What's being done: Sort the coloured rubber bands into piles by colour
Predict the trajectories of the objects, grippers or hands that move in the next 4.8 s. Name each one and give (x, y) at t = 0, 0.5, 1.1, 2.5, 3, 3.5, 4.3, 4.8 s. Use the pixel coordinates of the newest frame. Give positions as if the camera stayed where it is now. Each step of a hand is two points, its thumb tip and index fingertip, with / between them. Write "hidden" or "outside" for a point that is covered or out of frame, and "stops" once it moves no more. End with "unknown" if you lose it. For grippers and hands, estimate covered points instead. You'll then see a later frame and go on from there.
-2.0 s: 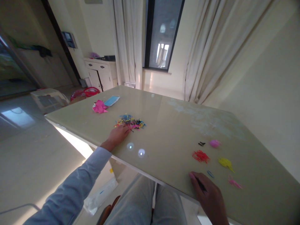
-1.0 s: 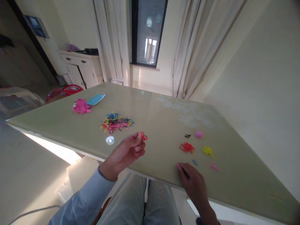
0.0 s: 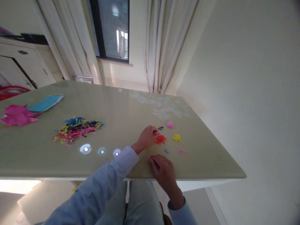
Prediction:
blue rubber band: hidden hidden hidden (101, 130) (118, 138) (147, 152) (169, 152) (169, 152)
left hand: (156, 133)/(157, 136) (156, 134)/(157, 136) (114, 149)/(117, 148) (119, 152)/(121, 153) (117, 151)/(121, 150) (116, 150)/(119, 148) stops
right hand: (151, 159)/(149, 161) (151, 158)/(150, 162) (151, 156)/(151, 160) (103, 130)/(103, 133) (122, 140)/(125, 142) (151, 152)/(152, 159) (172, 153)/(171, 155) (175, 154)/(174, 150)

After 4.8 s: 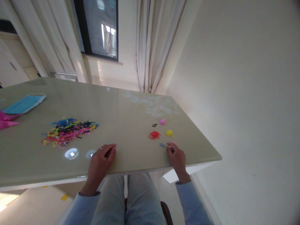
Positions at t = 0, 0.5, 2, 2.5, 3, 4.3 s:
pink rubber band: hidden hidden (114, 131) (137, 129) (173, 134) hidden
left hand: (115, 148)/(116, 147) (114, 147)/(117, 147) (115, 131)/(112, 132) (139, 128)/(137, 131) (171, 134)/(172, 136) (123, 147)/(126, 146)
right hand: (168, 146)/(167, 144) (170, 148)/(169, 146) (169, 147)/(168, 146) (169, 148)/(167, 146) (169, 155)/(166, 157) (133, 139)/(130, 139)

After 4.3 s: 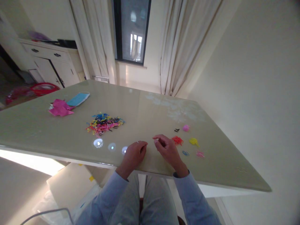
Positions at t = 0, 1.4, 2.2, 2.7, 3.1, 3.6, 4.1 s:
light pink rubber band: hidden hidden hidden (116, 123) (125, 124) (170, 137) (200, 153)
left hand: (145, 147)/(148, 146) (141, 147)/(144, 146) (141, 147)/(144, 146) (141, 147)/(143, 145) (141, 144)/(143, 146) (141, 142)/(144, 142) (142, 142)/(142, 142)
right hand: (156, 141)/(153, 140) (110, 125)/(110, 127) (112, 125)/(111, 127) (115, 123)/(115, 125) (125, 124)/(124, 127) (169, 137)/(167, 145) (202, 155)/(197, 162)

